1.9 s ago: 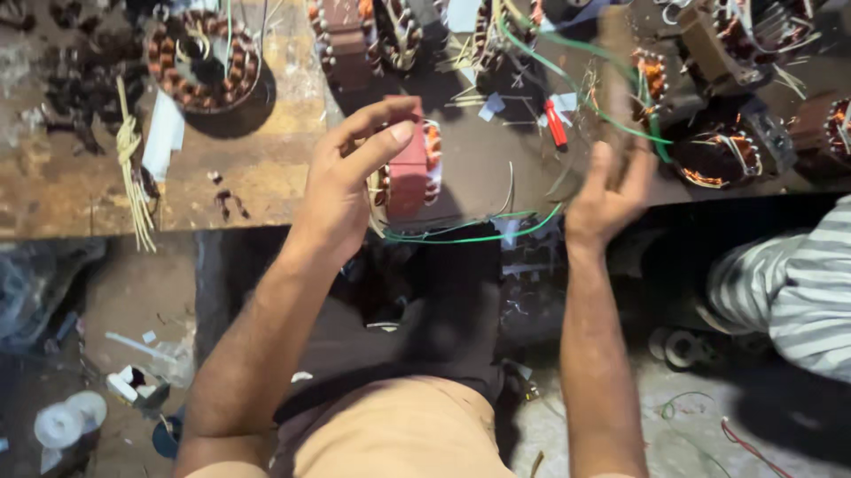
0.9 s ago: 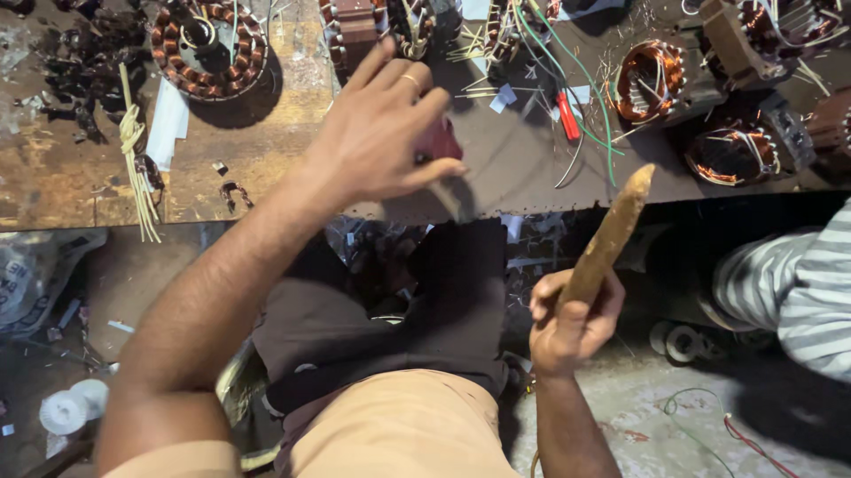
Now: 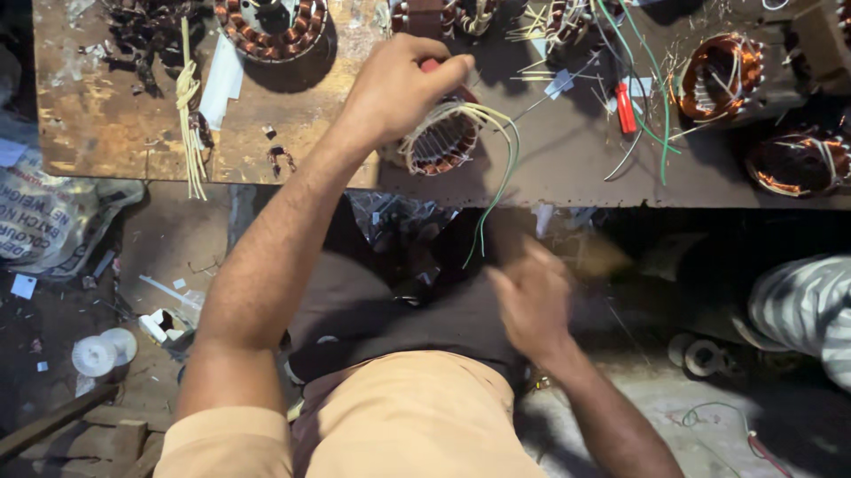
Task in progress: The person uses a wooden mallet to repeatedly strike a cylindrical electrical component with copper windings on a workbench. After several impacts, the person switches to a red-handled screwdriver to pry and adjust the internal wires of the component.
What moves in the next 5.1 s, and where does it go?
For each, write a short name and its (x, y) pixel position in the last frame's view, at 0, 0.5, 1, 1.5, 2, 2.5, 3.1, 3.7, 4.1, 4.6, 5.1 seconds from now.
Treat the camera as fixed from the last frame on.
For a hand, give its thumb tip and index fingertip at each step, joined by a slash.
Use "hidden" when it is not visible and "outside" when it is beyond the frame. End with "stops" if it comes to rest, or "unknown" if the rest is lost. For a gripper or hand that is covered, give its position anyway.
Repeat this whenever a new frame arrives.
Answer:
red stator with copper windings: (439, 119) (443, 125) (441, 129) (420, 143) (428, 121) (430, 119) (433, 120) (457, 121) (446, 139) (422, 117) (434, 107)
wooden mallet stick: (565, 250) (635, 257) (486, 223) (585, 251) (680, 420) (456, 220) (602, 229) (719, 447) (588, 147) (452, 257) (676, 409)
left hand: (469, 64)/(451, 70) (474, 85)/(454, 86) (487, 93)/(466, 89) (390, 76)/(424, 84) (467, 23)/(452, 30) (474, 22)/(447, 50) (457, 86)/(452, 56) (489, 37)/(469, 59) (448, 56)/(456, 54) (439, 44)/(427, 34) (466, 18)/(451, 11)
right hand: (506, 290)/(526, 289) (535, 335)/(536, 290) (508, 285)/(526, 264) (554, 325)/(559, 283) (565, 338)/(579, 300) (490, 279)/(490, 264) (558, 294)/(560, 260) (707, 416)/(672, 384) (537, 204)/(530, 185) (449, 302)/(442, 295) (524, 298)/(532, 264)

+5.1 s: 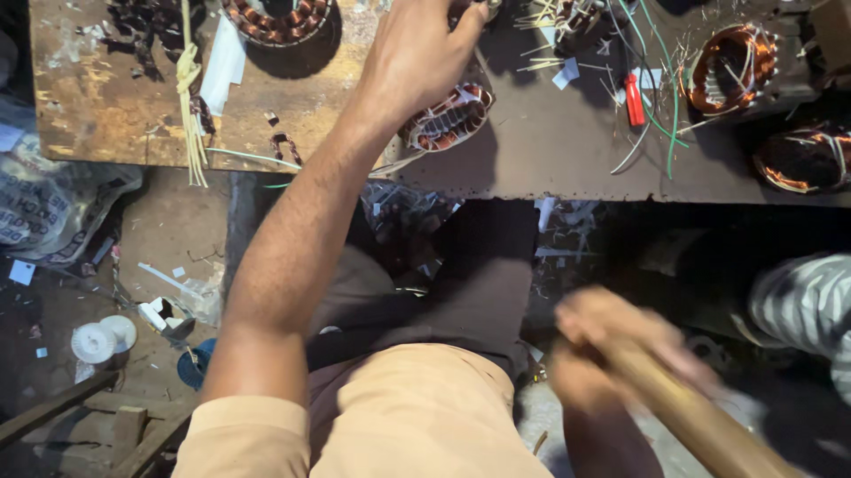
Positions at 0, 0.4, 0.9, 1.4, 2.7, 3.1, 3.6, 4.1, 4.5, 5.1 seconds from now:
red stator with copper windings: (445, 102) (448, 102) (449, 105) (463, 117) (461, 123) (461, 120) (470, 114) (479, 122) (475, 113) (476, 107)
wooden mallet stick: (691, 414) (650, 312) (527, 213) (599, 231) (666, 310) (502, 207) (611, 224) (676, 316) (696, 442) (609, 236)
left hand: (481, 10)/(464, 3) (478, 3)/(462, 7) (469, 9)/(454, 28) (515, 87)/(498, 54) (489, 34)/(478, 62) (491, 34)/(476, 65) (509, 67)/(498, 63) (531, 109)/(490, 78) (492, 27)/(481, 57) (488, 24)/(480, 45)
right hand: (536, 299)/(544, 264) (500, 294)/(501, 266) (512, 291)/(518, 265) (560, 289)/(567, 258) (518, 295)/(523, 280) (518, 274)/(538, 253) (580, 296)/(574, 260) (585, 343)/(593, 293) (546, 322)/(546, 299) (522, 297)/(528, 275)

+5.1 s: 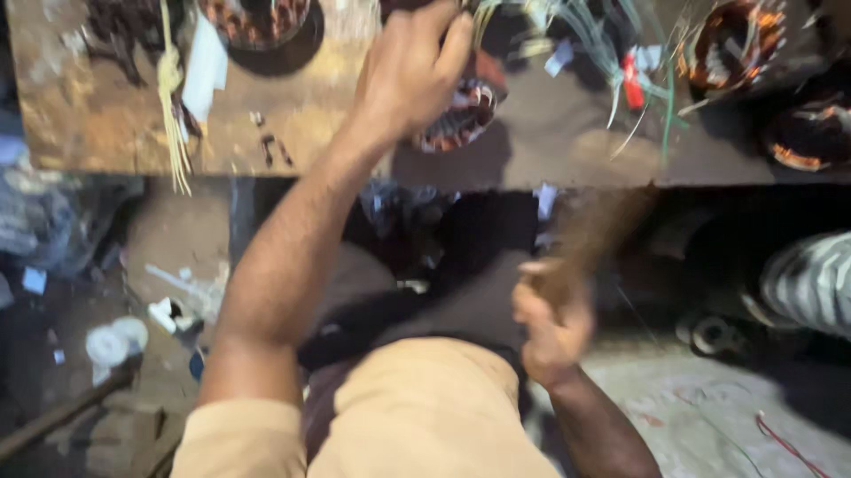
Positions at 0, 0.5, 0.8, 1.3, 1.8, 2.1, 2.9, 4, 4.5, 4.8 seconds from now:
red stator with copper windings: (457, 102) (461, 108) (454, 114) (453, 122) (460, 128) (461, 126) (456, 137) (447, 113) (453, 109) (451, 122)
wooden mallet stick: (598, 226) (506, 206) (600, 245) (610, 211) (717, 410) (702, 311) (623, 228) (483, 212) (645, 228) (506, 220)
left hand: (463, 19)/(458, 40) (483, 25)/(471, 44) (479, 87)/(471, 65) (484, 28)/(466, 58) (513, 30)/(474, 54) (507, 30)/(476, 60) (476, 100)/(476, 76) (467, 16)/(449, 44) (480, 28)/(454, 41) (484, 32)/(461, 44)
right hand: (515, 291)/(520, 269) (512, 269)/(535, 240) (554, 295)/(566, 267) (580, 321)/(592, 293) (553, 338)/(566, 302) (526, 307)/(526, 286) (576, 287)/(579, 269) (516, 274)/(522, 267) (518, 295)/(515, 279) (490, 303)/(492, 283)

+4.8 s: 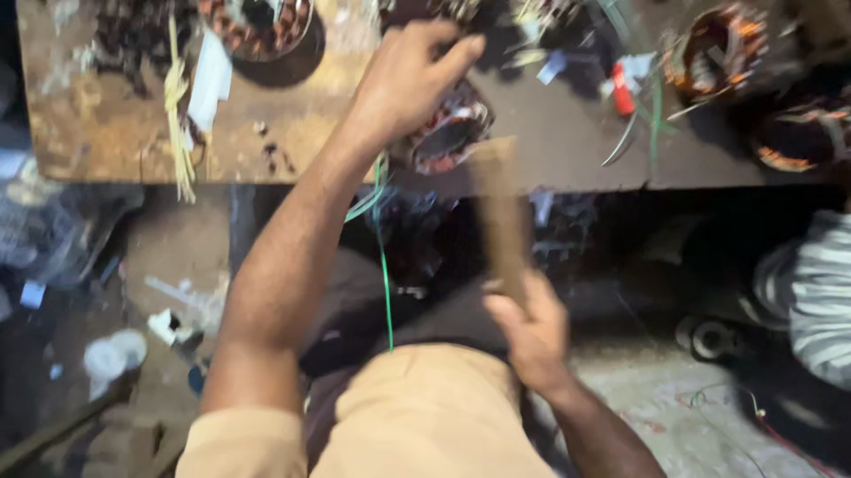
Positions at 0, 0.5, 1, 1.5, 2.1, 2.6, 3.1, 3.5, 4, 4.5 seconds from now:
red stator with copper windings: (448, 122) (454, 121) (483, 124) (499, 117) (491, 127) (490, 129) (474, 132) (439, 151) (428, 159) (456, 146)
wooden mallet stick: (504, 219) (606, 242) outside (666, 262) (745, 397) (539, 220) (596, 193) (562, 81) (559, 97) (559, 97)
red-handled screwdriver: (621, 90) (621, 90) (621, 90) (621, 90) (621, 90) (621, 90) (621, 90) (621, 90) (638, 62) (585, 219)
left hand: (480, 33)/(457, 45) (500, 78)/(481, 46) (514, 40)/(490, 56) (530, 27)/(510, 39) (532, 36)/(507, 52) (529, 42)/(503, 54) (488, 54)/(473, 74) (418, 106)/(435, 99) (410, 125)/(416, 95) (448, 120)/(446, 95)
right hand: (489, 302)/(491, 282) (550, 297)/(556, 267) (628, 366)/(660, 358) (544, 317)/(551, 289) (560, 299)/(579, 275) (539, 274)/(559, 257) (562, 246)/(582, 233) (546, 137)/(577, 120) (624, 76)/(637, 63) (558, 212)/(575, 190)

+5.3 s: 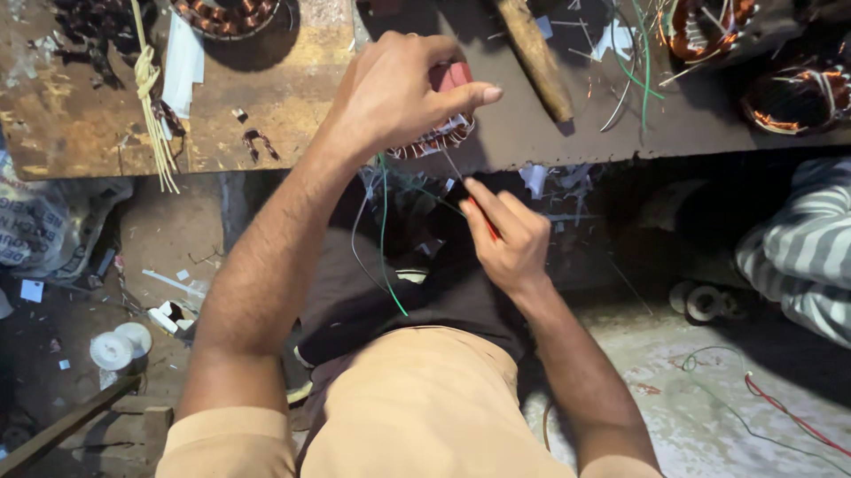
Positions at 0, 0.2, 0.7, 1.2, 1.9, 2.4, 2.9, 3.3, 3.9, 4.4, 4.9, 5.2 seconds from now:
red stator with copper windings: (433, 112) (438, 108) (443, 102) (446, 104) (447, 105) (447, 96) (448, 98) (448, 102) (452, 85) (450, 93) stops
red-handled screwdriver: (480, 214) (467, 210) (466, 201) (463, 201) (457, 193) (452, 186) hidden hidden hidden hidden (431, 167) (430, 165)
left hand: (498, 99)/(457, 62) (499, 99)/(455, 44) (501, 92)/(434, 76) (511, 92)/(451, 62) (513, 73)/(470, 68) (509, 76)/(457, 42) (511, 81)/(461, 28) (511, 74)/(462, 28) (488, 63)/(462, 30) (481, 51)/(478, 34) stops
right hand: (468, 204)/(472, 183) (461, 189)/(460, 171) (467, 185)/(466, 169) (471, 186)/(472, 186) (465, 179)/(470, 177) (470, 178)/(474, 171) (466, 180)/(471, 182) (459, 172)/(469, 176) (424, 181)/(433, 175) (405, 212)/(454, 231) (424, 227)/(465, 247) (416, 223)/(458, 248)

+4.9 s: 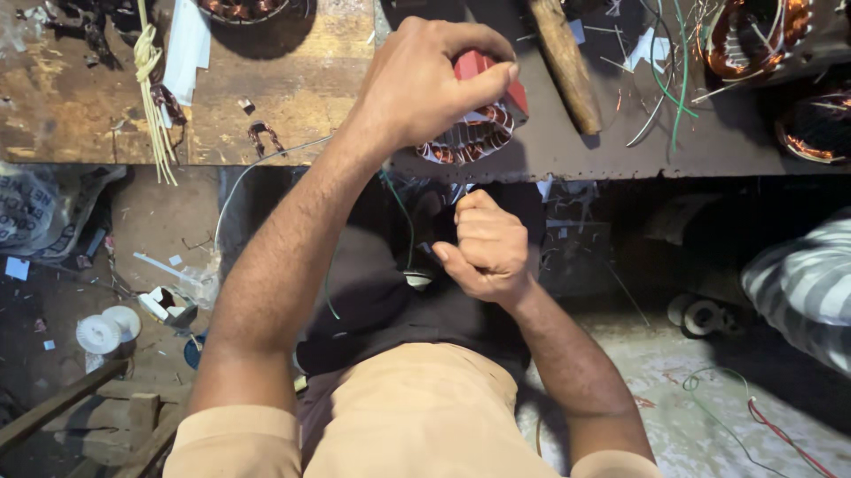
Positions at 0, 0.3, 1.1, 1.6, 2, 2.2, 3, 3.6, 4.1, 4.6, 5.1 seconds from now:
red stator with copper windings: (472, 110) (473, 109) (476, 113) (483, 114) (488, 122) (482, 118) (481, 117) (483, 119) (482, 120) (491, 121) (490, 119)
red-handled screwdriver: (465, 197) (465, 195) (476, 199) (479, 201) (481, 203) (482, 204) (481, 195) hidden hidden (490, 200) (479, 198)
left hand: (509, 73)/(504, 55) (508, 73)/(503, 54) (520, 78)/(509, 64) (531, 90)/(518, 74) (540, 101)/(523, 82) (534, 95)/(515, 80) (537, 100)/(520, 77) (541, 102)/(521, 76) (542, 100)/(524, 80) (562, 125)/(525, 100) (567, 128)/(526, 101)
right hand: (434, 240)/(474, 263) (427, 236)/(467, 264) (427, 243)/(478, 267) (437, 228)/(484, 253) (414, 204)/(454, 232) (433, 248)/(478, 276) (454, 240)/(492, 264) (431, 231)/(478, 255) (420, 203)/(463, 227) (449, 240)/(487, 266) (442, 236)/(479, 265)

